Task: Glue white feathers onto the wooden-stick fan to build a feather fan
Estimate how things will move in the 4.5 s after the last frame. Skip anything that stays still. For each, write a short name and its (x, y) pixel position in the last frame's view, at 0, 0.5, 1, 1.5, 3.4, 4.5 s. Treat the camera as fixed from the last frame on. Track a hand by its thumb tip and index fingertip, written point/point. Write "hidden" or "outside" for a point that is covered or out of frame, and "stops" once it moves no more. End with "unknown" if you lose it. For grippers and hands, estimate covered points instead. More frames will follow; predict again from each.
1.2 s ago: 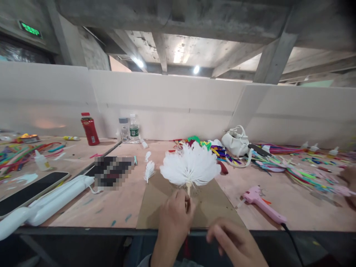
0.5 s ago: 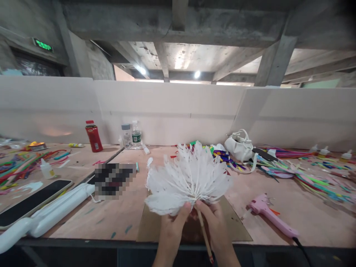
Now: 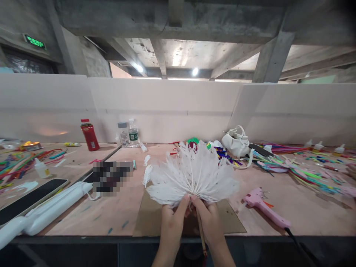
white feather fan with wooden handle: (192, 178) (193, 181) (193, 182) (193, 182) (180, 193) (180, 193)
small white feather: (147, 159) (147, 159) (147, 159) (147, 159) (142, 160) (178, 151)
left hand: (190, 195)/(190, 203) (190, 198)/(192, 209) (191, 198)/(192, 207) (192, 197)/(192, 209) (149, 160)/(146, 156) (176, 166)/(177, 166)
right hand: (192, 194)/(193, 208) (192, 198)/(192, 211) (192, 201)/(191, 212) (192, 199)/(193, 216) (199, 201)/(197, 202) (172, 157)/(173, 161)

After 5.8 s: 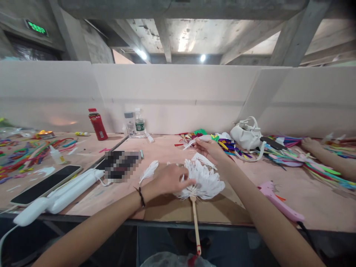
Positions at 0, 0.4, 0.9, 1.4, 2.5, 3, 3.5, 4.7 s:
white feather fan with wooden handle: (197, 182) (204, 189) (193, 155) (187, 154) (188, 162) (187, 165) (186, 166) (176, 151)
small white feather: (201, 139) (200, 138) (211, 132) (208, 133) (202, 134) (193, 141) (193, 142) hidden
left hand: (196, 182)/(185, 184) (183, 196)/(185, 196) (177, 163)/(174, 153) (180, 159)/(179, 162) (181, 167)/(179, 169) (183, 165)/(178, 175) (182, 165)/(178, 173) (172, 153)/(170, 167)
right hand: (194, 140)/(195, 141) (195, 141)/(196, 142) (204, 133)/(204, 134) (201, 134)/(201, 134) (196, 138)/(197, 136) (187, 145)/(189, 143) (189, 145)/(190, 144) (207, 132)/(204, 133)

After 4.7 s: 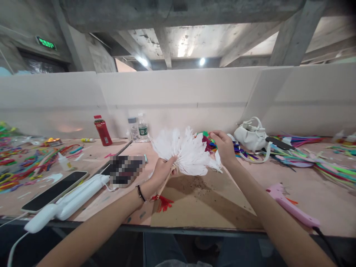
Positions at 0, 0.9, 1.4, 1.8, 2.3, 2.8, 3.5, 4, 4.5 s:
white feather fan with wooden handle: (181, 154) (209, 191) (183, 146) (195, 170) (196, 170) (201, 177) (202, 181) stops
small white feather: hidden hidden hidden (199, 143) (200, 142) (208, 137) (180, 160) (169, 152) (176, 166)
left hand: (177, 156)/(175, 170) (186, 175)/(188, 176) (177, 155)/(175, 169) (189, 169)/(183, 186) (191, 172)/(189, 182) (186, 171)/(178, 154) (180, 157)/(178, 160) (164, 146)/(163, 148) (163, 165)/(161, 161)
right hand: (211, 134)/(209, 135) (219, 130)/(213, 133) (214, 132)/(210, 133) (197, 144)/(198, 144) (197, 144)/(198, 146) (206, 138)/(206, 139) (187, 168)/(179, 168) (185, 163)/(183, 165) (195, 151)/(193, 151)

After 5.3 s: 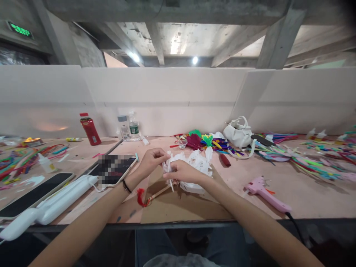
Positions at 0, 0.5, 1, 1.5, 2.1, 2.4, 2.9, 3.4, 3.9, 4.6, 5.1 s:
white feather fan with wooden handle: (190, 174) (187, 170) (170, 146) (167, 144) (164, 144) (163, 144) (163, 141) (163, 139) (164, 143) (179, 158) (180, 165)
long white feather: (168, 167) (214, 126) (199, 155) (200, 156) (197, 155) hidden hidden hidden (208, 132) (196, 137) (191, 141)
left hand: (170, 153)/(165, 160) (176, 181)/(168, 185) (167, 159)/(163, 165) (166, 158)/(163, 164) (164, 157)/(160, 163) (163, 157)/(160, 162) unknown
right hand: (163, 176)/(169, 179) (204, 131)/(203, 133) (202, 160)/(204, 158) (202, 158)/(205, 156) (201, 160)/(203, 158) (196, 157)/(196, 153) (210, 145)/(213, 143) unknown

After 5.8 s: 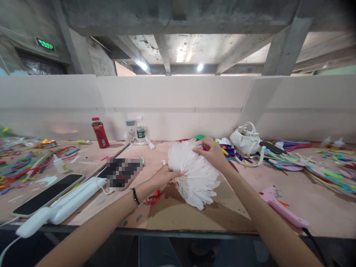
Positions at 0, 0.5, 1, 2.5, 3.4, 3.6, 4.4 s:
white feather fan with wooden handle: (192, 174) (191, 171) (185, 159) (188, 172) (192, 182) (194, 184) (192, 187)
long white feather: (197, 148) hidden hidden hidden (194, 148) (200, 143) (188, 203)
left hand: (186, 173)/(183, 179) (183, 170)/(182, 173) (164, 156)/(171, 151) (184, 170)/(183, 169) (185, 180)/(183, 180) (186, 183)/(184, 176) (192, 187)/(192, 190)
right hand: (193, 148)/(197, 148) (201, 142)/(202, 144) (198, 154)/(202, 158) (204, 138)/(202, 138) (192, 152)/(193, 152) (201, 145)/(202, 145) (209, 209)/(201, 206)

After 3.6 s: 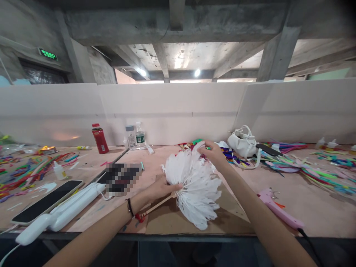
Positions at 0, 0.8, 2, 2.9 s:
long white feather: (197, 148) (185, 206) (201, 214) (193, 225)
left hand: (184, 187)/(182, 180) (190, 190)/(190, 193) (199, 217)/(205, 226) (193, 213)/(200, 217)
right hand: (198, 149)/(199, 150) (206, 212)/(198, 209) (204, 213)/(201, 215) (239, 200)/(237, 203)

